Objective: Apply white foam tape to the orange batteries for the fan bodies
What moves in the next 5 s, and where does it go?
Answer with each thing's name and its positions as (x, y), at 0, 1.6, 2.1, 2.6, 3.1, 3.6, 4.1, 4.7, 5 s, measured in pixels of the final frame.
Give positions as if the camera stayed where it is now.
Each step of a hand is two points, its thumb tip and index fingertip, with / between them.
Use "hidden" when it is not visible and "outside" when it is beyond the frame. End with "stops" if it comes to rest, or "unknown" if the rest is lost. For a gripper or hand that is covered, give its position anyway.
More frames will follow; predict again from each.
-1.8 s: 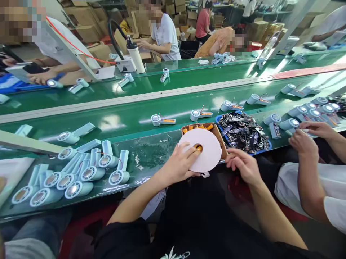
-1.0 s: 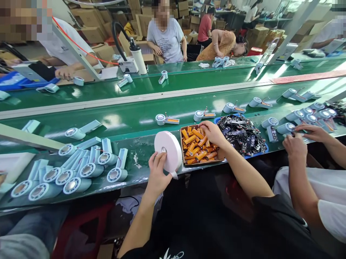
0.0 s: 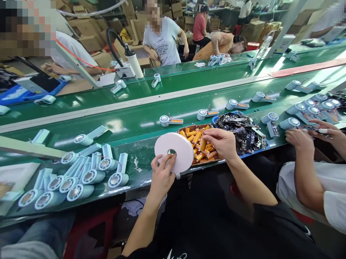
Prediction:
white foam tape roll: (174, 153) (198, 152) (197, 153) (197, 153) (197, 153) (197, 153) (196, 154) (165, 144) (162, 154)
orange battery: (203, 142) (234, 141) (200, 128) (171, 115) (159, 128) (160, 124) (162, 119) stops
light blue fan body: (90, 136) (90, 136) (98, 132) (127, 131) (152, 130) (154, 125) (159, 122) stops
left hand: (168, 169)/(176, 155) (191, 170)/(192, 153) (116, 129)/(112, 125) unknown
right hand: (203, 136)/(204, 135) (234, 140)/(237, 126) unknown

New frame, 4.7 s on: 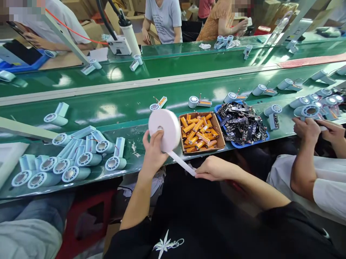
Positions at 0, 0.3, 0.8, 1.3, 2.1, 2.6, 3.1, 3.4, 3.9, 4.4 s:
white foam tape roll: (164, 130) (161, 141) (176, 144) (180, 145) (187, 142) (196, 147) (215, 182) (200, 137) (197, 139) (197, 139)
orange battery: hidden (206, 138) (214, 138) (211, 142) (217, 137) (221, 144) (271, 124) (215, 159) (195, 179) (188, 189)
left hand: (172, 150)/(167, 135) (171, 158)/(160, 143) (171, 161)/(178, 145) (172, 160)/(183, 149) (184, 156)/(195, 149) (189, 158)/(202, 152) (209, 180)/(215, 170) (205, 160)/(205, 145) (189, 180)/(190, 180) (148, 168)/(145, 164)
right hand: (196, 176)/(201, 179) (202, 140)/(203, 134) (214, 142)/(212, 134) (206, 150)/(205, 138) (213, 145)/(213, 136) (219, 145)/(217, 136) (267, 124)/(267, 123) (210, 164)/(211, 147) (194, 187)/(189, 169) (188, 193)/(184, 180)

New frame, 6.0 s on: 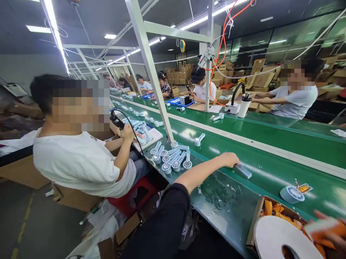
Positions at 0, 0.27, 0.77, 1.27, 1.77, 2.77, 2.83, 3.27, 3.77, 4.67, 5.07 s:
white foam tape roll: (287, 245) (287, 245) (287, 245) (287, 245) (287, 245) (289, 250) (282, 237) (247, 196) (239, 187) (235, 205) (235, 205)
orange battery: hidden (282, 175) (258, 167) (258, 175) (259, 179) (305, 203) stops
light blue fan body: (241, 168) (242, 168) (247, 170) (253, 174) (254, 174) (296, 195) stops
light blue fan body: (199, 140) (199, 140) (199, 140) (199, 140) (207, 141) (192, 139) stops
left hand: (232, 169)/(234, 171) (248, 170)/(246, 166) (250, 169)/(247, 166) (258, 170)/(253, 168) (224, 148)/(219, 141) outside outside/(291, 252) (244, 221)/(254, 205) (237, 223)/(241, 199) outside/(274, 256) outside

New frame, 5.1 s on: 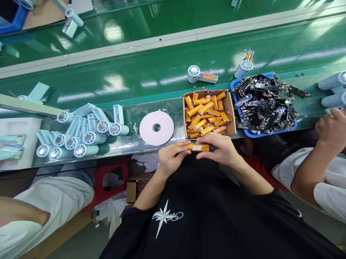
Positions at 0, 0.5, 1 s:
right hand: (196, 158)/(195, 142) (193, 154)/(189, 146) (190, 154)/(186, 149)

